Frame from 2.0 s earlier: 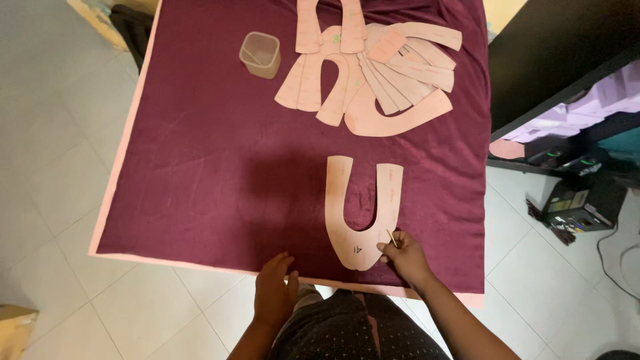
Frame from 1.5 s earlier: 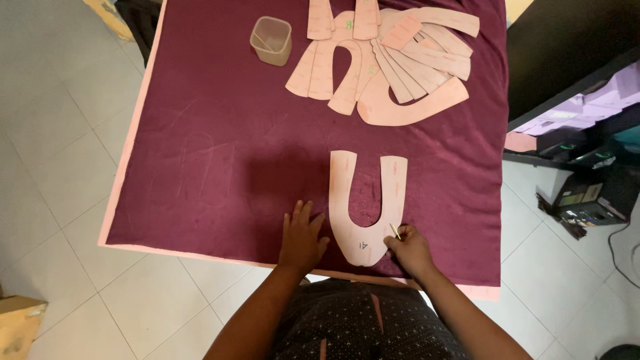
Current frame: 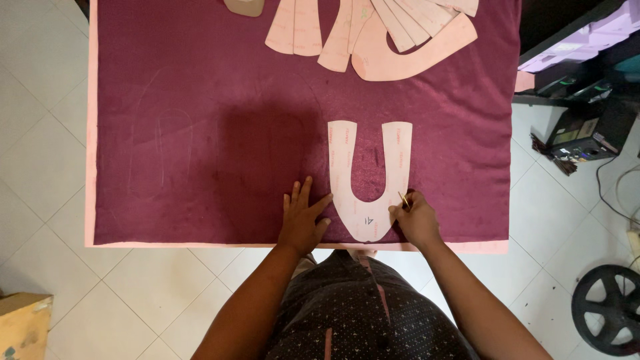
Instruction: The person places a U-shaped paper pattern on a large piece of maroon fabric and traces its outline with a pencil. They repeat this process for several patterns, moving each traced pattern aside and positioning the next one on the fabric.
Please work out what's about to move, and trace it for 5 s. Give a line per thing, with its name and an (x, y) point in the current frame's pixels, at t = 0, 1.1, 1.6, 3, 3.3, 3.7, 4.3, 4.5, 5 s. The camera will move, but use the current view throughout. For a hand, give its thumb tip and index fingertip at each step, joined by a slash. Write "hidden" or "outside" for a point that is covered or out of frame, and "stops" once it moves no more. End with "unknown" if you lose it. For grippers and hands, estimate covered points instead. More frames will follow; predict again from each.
thin yellow pencil: (404, 200) (402, 200) (402, 200) (344, 173) (338, 182) (337, 182) (339, 147) stops
left hand: (329, 222)/(332, 196) (326, 224)/(332, 197) (326, 225)/(332, 198) (353, 225)/(340, 187) (356, 227)/(348, 206) (357, 220)/(349, 203) (346, 229)/(348, 204) (354, 219)/(351, 199) (356, 223)/(353, 206)
right hand: (388, 204)/(402, 199) (386, 205)/(402, 203) (387, 205)/(404, 202) (344, 172)/(343, 171) (336, 185)/(335, 184) (336, 184)/(333, 185) (342, 155)/(338, 156) (341, 172)/(338, 169) (337, 176)/(335, 174)

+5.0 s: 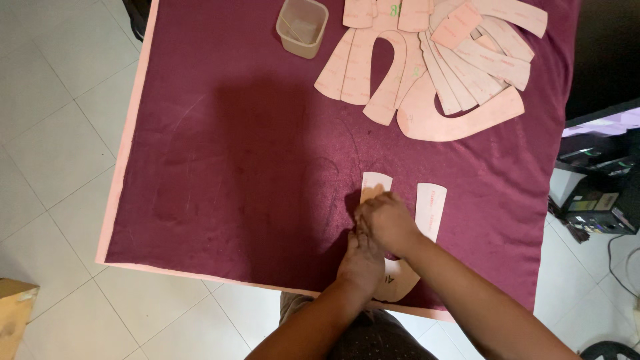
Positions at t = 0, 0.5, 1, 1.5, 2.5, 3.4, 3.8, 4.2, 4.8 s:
thin yellow pencil: (367, 189) (368, 187) (369, 175) (366, 195) (387, 180) (385, 179) (393, 180) (373, 175) (392, 180)
left hand: (370, 267)/(368, 248) (374, 259)/(368, 241) (372, 254)/(367, 238) (370, 241)/(371, 219) (366, 243)/(372, 220) (366, 237)/(373, 209) (367, 235)/(371, 208) stops
right hand: (361, 220)/(359, 217) (371, 186)/(368, 180) (371, 178)/(369, 172) (369, 191)/(366, 188) (388, 182)/(384, 174) (387, 181)/(385, 178) (398, 184)/(397, 180) (378, 178)/(375, 173) (392, 182)/(395, 183)

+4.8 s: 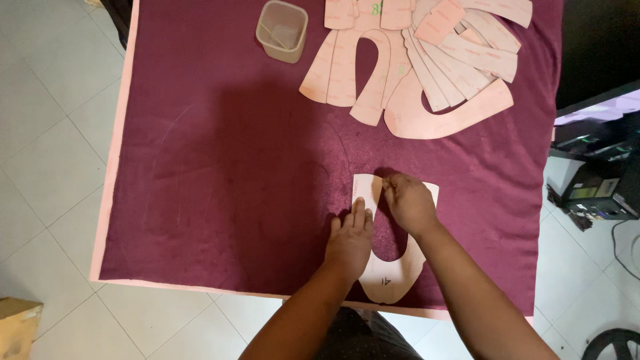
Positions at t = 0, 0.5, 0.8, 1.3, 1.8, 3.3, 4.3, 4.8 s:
thin yellow pencil: (385, 181) (383, 187) (380, 202) (376, 227) (371, 251) (411, 242) (372, 241) (409, 214)
left hand: (360, 234)/(367, 209) (356, 260)/(366, 210) (356, 259)/(367, 209) (356, 258)/(366, 210) (354, 250)/(365, 207) (359, 229)/(358, 207) (354, 235)/(362, 204) (364, 230)/(362, 215)
right hand: (385, 182)/(388, 183) (381, 191)/(383, 190) (379, 213)/(378, 209) (383, 199)/(383, 196) (384, 261)/(378, 253) (413, 246)/(412, 240) (381, 249)/(376, 241) (417, 219)/(415, 214)

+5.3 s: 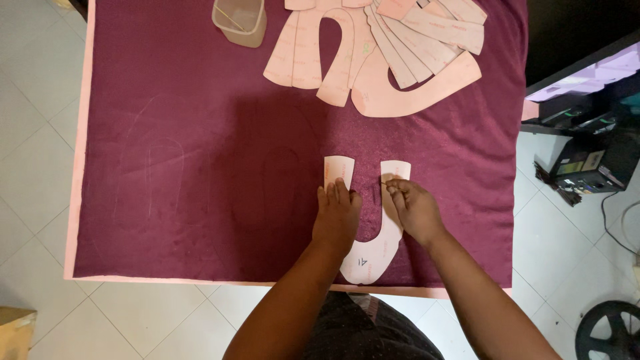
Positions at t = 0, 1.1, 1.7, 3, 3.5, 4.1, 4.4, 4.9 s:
thin yellow pencil: (387, 184) (388, 197) (388, 167) (408, 167) (400, 165) (414, 167) (391, 165) (412, 166)
left hand: (348, 214)/(350, 194) (352, 230)/(385, 196) (350, 236)/(383, 200) (353, 232)/(382, 200) (350, 230)/(381, 199) (349, 236)/(381, 200) (352, 232)/(382, 199) (353, 224)/(382, 196)
right hand: (393, 189)/(393, 185) (392, 196)/(392, 197) (393, 172)/(391, 167) (408, 169)/(408, 162) (405, 169)/(402, 164) (415, 171)/(415, 169) (397, 169)/(395, 166) (414, 175)/(414, 171)

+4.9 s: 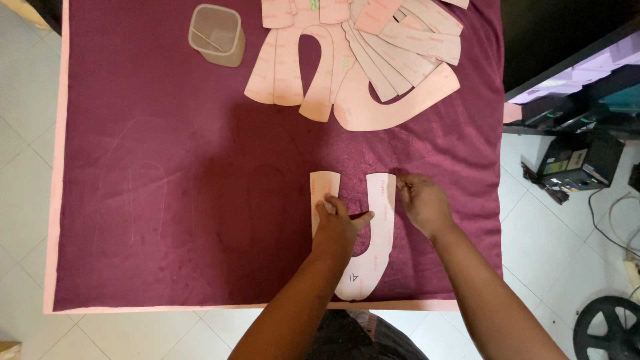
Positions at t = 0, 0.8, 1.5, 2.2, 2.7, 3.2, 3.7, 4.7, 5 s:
thin yellow pencil: (399, 177) (401, 178) (398, 196) (388, 267) (398, 223) (391, 257) (385, 272) (350, 297) (361, 298)
left hand: (344, 238)/(371, 208) (340, 244)/(371, 211) (338, 255)/(370, 210) (339, 254)/(371, 208) (344, 260)/(371, 209) (347, 260)/(371, 208) (343, 256)/(370, 207) stops
right hand: (402, 186)/(402, 181) (403, 181)/(399, 176) (399, 205)/(396, 203) (390, 273)/(389, 268) (397, 228)/(397, 228) (390, 268)/(389, 263) (385, 280)/(384, 274) (368, 310)/(361, 301) (369, 309)/(362, 299)

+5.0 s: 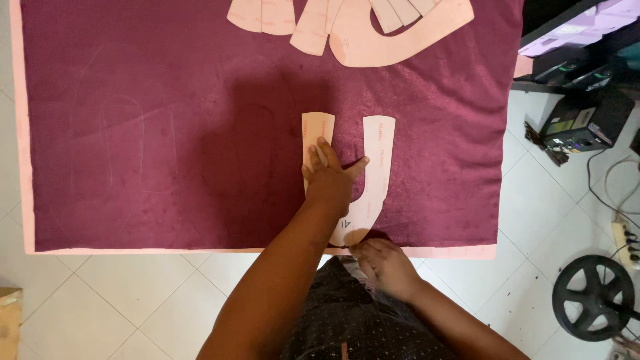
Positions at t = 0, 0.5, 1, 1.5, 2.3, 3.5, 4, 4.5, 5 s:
thin yellow pencil: (352, 249) (333, 246) (334, 241) (342, 245) (325, 217) (329, 223) (327, 221) (324, 211) (320, 199)
left hand: (334, 207)/(367, 156) (329, 196)/(365, 155) (340, 197)/(342, 146) (339, 208)/(335, 164) (327, 194)/(333, 154) (368, 236)/(365, 226) (365, 248)/(363, 223) (360, 237)/(353, 227) (362, 242)/(360, 243)
right hand: (359, 259)/(353, 249) (340, 255)/(334, 247) (341, 248)/(334, 239) (345, 251)/(339, 243) (331, 229)/(326, 222) (336, 228)/(329, 223) (334, 226)/(326, 222) (331, 217)/(330, 217) (327, 204)/(323, 199)

